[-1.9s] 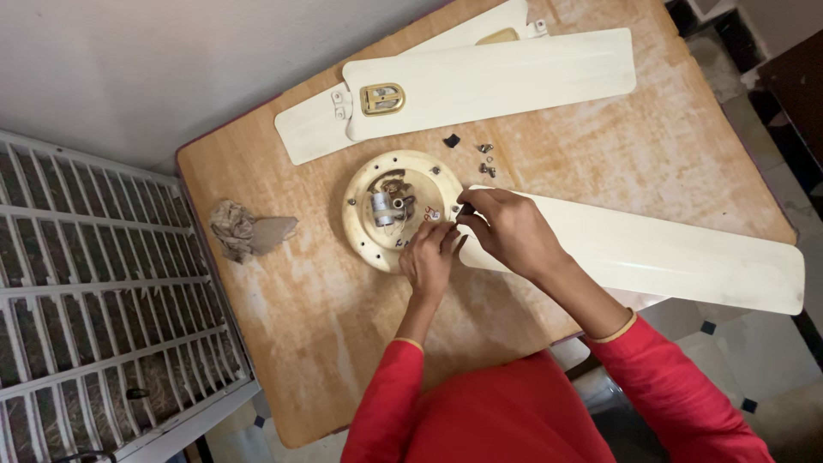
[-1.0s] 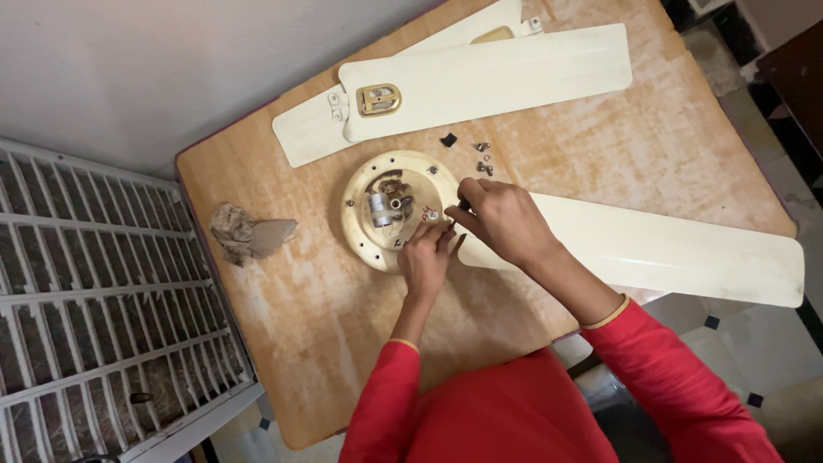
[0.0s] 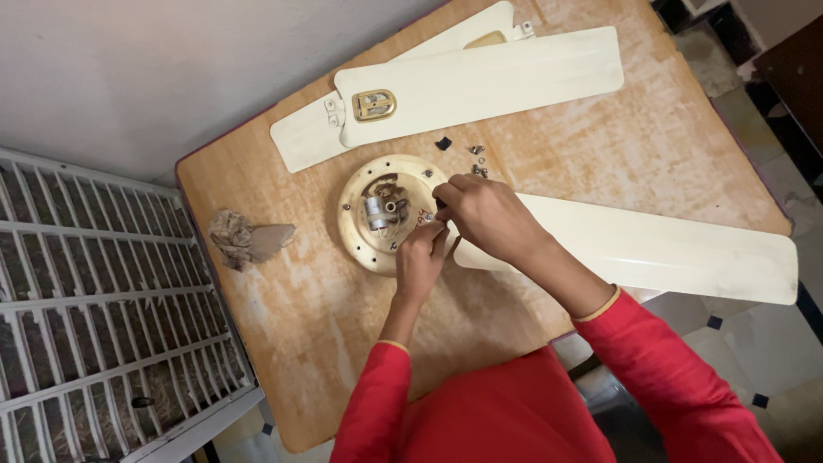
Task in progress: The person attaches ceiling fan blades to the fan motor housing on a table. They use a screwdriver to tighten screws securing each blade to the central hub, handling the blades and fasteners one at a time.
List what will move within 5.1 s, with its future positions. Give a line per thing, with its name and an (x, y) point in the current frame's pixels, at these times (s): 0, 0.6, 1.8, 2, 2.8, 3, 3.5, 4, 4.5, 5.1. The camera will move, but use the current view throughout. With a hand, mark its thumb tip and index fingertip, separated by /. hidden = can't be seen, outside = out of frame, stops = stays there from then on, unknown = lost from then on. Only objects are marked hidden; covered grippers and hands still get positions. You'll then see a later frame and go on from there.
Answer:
left hand: (444, 230)/(442, 222) (440, 227)/(444, 221) (440, 220)/(443, 206) (445, 225)/(442, 204) (446, 224)/(448, 202) (452, 226)/(452, 216) (448, 223)/(449, 208) (454, 224)/(451, 215) (450, 225)/(442, 189) (445, 221)/(446, 208)
right hand: (448, 215)/(452, 204) (442, 217)/(453, 194) (466, 217)/(443, 207) (445, 218)/(460, 207) (459, 219)/(453, 213) (443, 220)/(464, 208) (463, 223)/(446, 214) (435, 214)/(470, 217) (453, 219)/(466, 217) (452, 230)/(445, 218)

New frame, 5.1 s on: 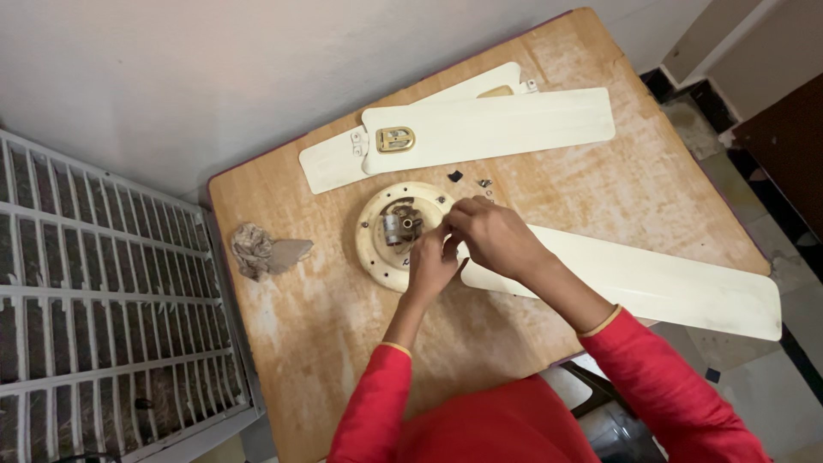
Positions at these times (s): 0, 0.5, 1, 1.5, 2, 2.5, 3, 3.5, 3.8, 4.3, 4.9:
black-handled screwdriver: hidden hidden hidden hidden hidden hidden hidden (464, 234) (478, 231) (497, 220) (474, 214)
cream fan blade: (625, 280) (625, 280) (625, 280) (625, 280) (625, 280) (625, 280) (560, 343) (549, 347) (549, 350) (556, 344) (568, 338)
left hand: (454, 237)/(456, 225) (459, 235)/(450, 218) (461, 236)/(454, 224) (458, 235)/(455, 224) (451, 238)/(453, 225) (445, 239)/(451, 231) (447, 241)/(451, 230) (446, 241)/(445, 229) (423, 228)/(435, 205) (428, 227)/(425, 202) (420, 229)/(424, 209)
right hand: (462, 238)/(456, 227) (460, 226)/(470, 219) (466, 225)/(471, 220) (466, 229)/(469, 223) (450, 221)/(460, 213) (451, 228)/(459, 226) (453, 231)/(465, 229) (470, 224)/(483, 217) (494, 233)/(503, 229) (521, 238)/(513, 232) (501, 229)/(493, 235)

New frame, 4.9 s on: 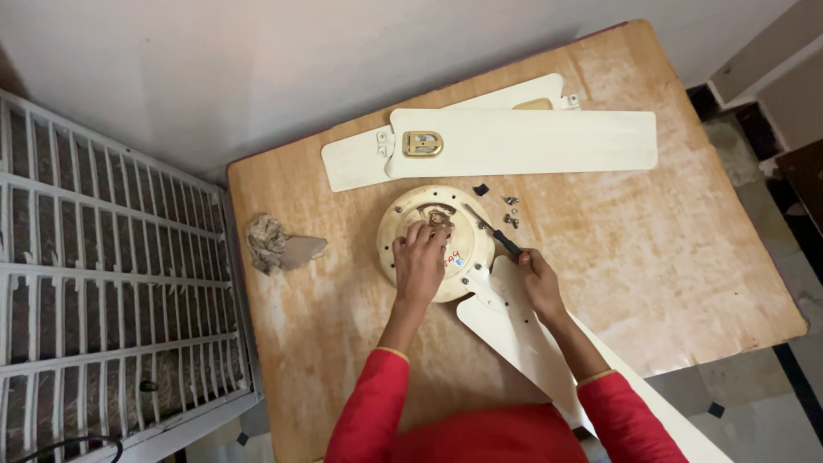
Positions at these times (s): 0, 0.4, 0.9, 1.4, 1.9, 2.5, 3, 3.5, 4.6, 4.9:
black-handled screwdriver: (498, 234) (523, 217) (527, 172) (508, 171) (530, 172) (567, 180) (603, 198) hidden hidden hidden
cream fan blade: (585, 382) (587, 377) (547, 352) stops
cream fan blade: (523, 141) (523, 141) (523, 141) (523, 141) (523, 136) (560, 107) (603, 161) (596, 206) (585, 115) (577, 96)
left hand: (441, 249)/(447, 229) (441, 251)/(448, 228) (412, 184)/(393, 164) (413, 181)/(379, 163) (396, 168)/(380, 166) (430, 146)/(424, 126) (474, 180)/(494, 174) (472, 227)/(503, 224) (424, 203)/(425, 193) (420, 192)/(419, 184)
right hand: (525, 253)/(515, 258) (544, 240)/(534, 240) (535, 202)/(531, 201) (521, 190)/(502, 199) (532, 192)/(514, 194) (560, 205)/(548, 201) (608, 219)/(593, 201) (578, 234)/(566, 225) (522, 173)/(528, 159) (511, 163)/(516, 153)

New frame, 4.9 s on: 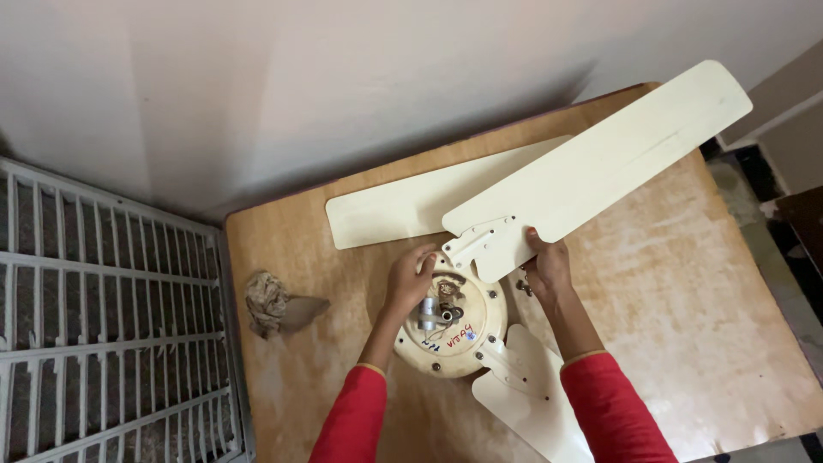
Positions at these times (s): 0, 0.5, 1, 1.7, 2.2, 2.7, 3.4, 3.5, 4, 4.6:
black-handled screwdriver: hidden hidden hidden hidden hidden hidden (667, 322) (675, 330) (667, 326) (616, 295)
round cream fan motor housing: (449, 316) (452, 315) (452, 320) (462, 347) (457, 348) (455, 356) stops
cream fan blade: (599, 165) (622, 176) (648, 193) (646, 212) (679, 249) (712, 260) (673, 264) (670, 264) (661, 257) (660, 256)
left hand: (433, 256)/(431, 246) (444, 262)/(439, 251) (455, 269)/(453, 252) (465, 294)/(465, 276) (461, 293)/(464, 278) (526, 302)/(525, 258) (525, 287)/(528, 282) (524, 285)/(526, 281) (519, 279)/(529, 280) (507, 273)/(514, 272)
right hand: (529, 229)/(534, 216) (551, 236)/(555, 219) (568, 251)/(573, 232) (576, 270)/(579, 253) (602, 308)/(607, 290) (619, 338)/(620, 327) (606, 326)/(630, 322) (605, 324)/(638, 323) (598, 324)/(644, 321) (585, 316)/(593, 305)

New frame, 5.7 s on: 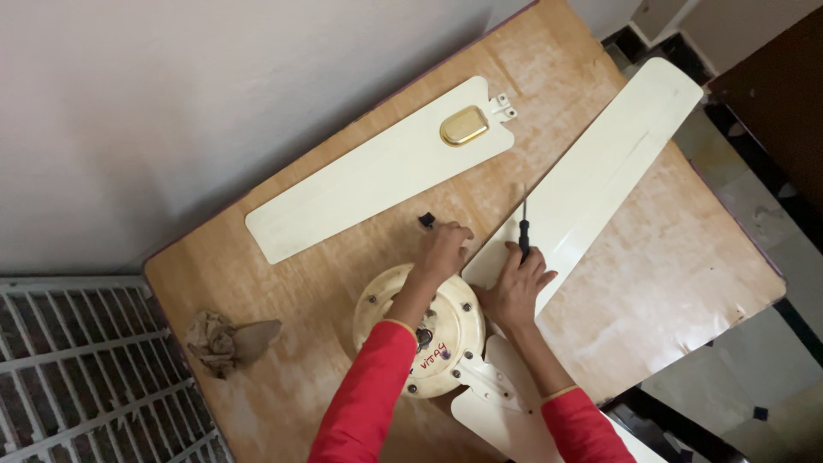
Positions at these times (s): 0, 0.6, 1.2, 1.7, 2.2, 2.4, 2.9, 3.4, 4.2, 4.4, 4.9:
black-handled screwdriver: (525, 228) (533, 237) (573, 230) (552, 223) (526, 246) (512, 256) (516, 220) (449, 216) (478, 236) (486, 241) (507, 247)
cream fan blade: (588, 184) (597, 182) (585, 182) (574, 177) (566, 182) stops
small metal screw: hidden hidden hidden hidden hidden (434, 227) (415, 224) (411, 247) (431, 257) (436, 260) (455, 262)
left hand: (462, 249)/(469, 237) (469, 244)/(474, 245) (427, 232)/(432, 232) (415, 231)/(419, 227) (427, 234)/(429, 232) (432, 233)/(431, 232) (412, 231)/(411, 223) (408, 253)/(408, 244) (425, 261)/(426, 252) (430, 265)/(430, 256) (456, 275)/(454, 252)
right hand: (465, 286)/(511, 243) (492, 285)/(524, 254) (513, 268)/(557, 247) (492, 258)/(534, 240) (524, 263)/(530, 249) (533, 261)/(531, 252) (509, 229)/(505, 221) (443, 250)/(437, 239) (444, 256)/(458, 259) (448, 265)/(463, 266) (468, 270)/(484, 268)

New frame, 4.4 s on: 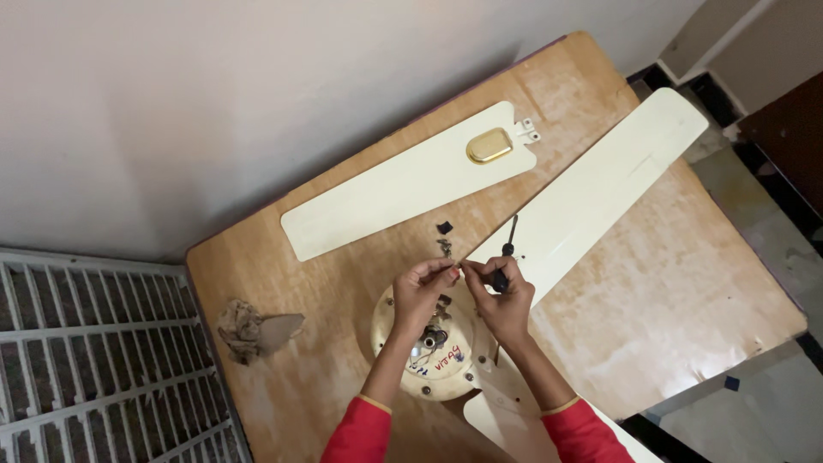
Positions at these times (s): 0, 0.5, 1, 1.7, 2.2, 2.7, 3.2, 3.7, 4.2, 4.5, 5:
black-handled screwdriver: (508, 250) (528, 255) (531, 269) (530, 272) (530, 264) (503, 260) (509, 264) (507, 271) (507, 281) (500, 286) (507, 288)
round cream fan motor housing: (433, 337) (433, 337) (433, 337) (433, 337) (433, 337) (433, 337) (433, 337) (433, 337) (462, 349) stops
small metal screw: (458, 266) (478, 267) (482, 278) (463, 275) (441, 282) (412, 284) (430, 281) (446, 283) (472, 292) (468, 283) (475, 279)
left hand: (452, 271)/(452, 262) (478, 280)/(477, 257) (484, 290)/(480, 279) (463, 282)/(459, 278) (439, 289)/(437, 283) (413, 288)/(410, 284) (430, 287)/(428, 280) (447, 291)/(445, 285) (472, 301)/(470, 289) (465, 287)/(460, 282) (470, 283)/(468, 279)
right hand: (470, 270)/(484, 272) (489, 275)/(506, 274) (495, 281)/(510, 271) (531, 282)/(535, 247) (505, 307)/(515, 287) (494, 318)/(492, 289) (506, 293)/(504, 286) (511, 296)/(506, 290) (514, 311)/(510, 307) (510, 319)/(504, 309) (512, 323)/(504, 314)

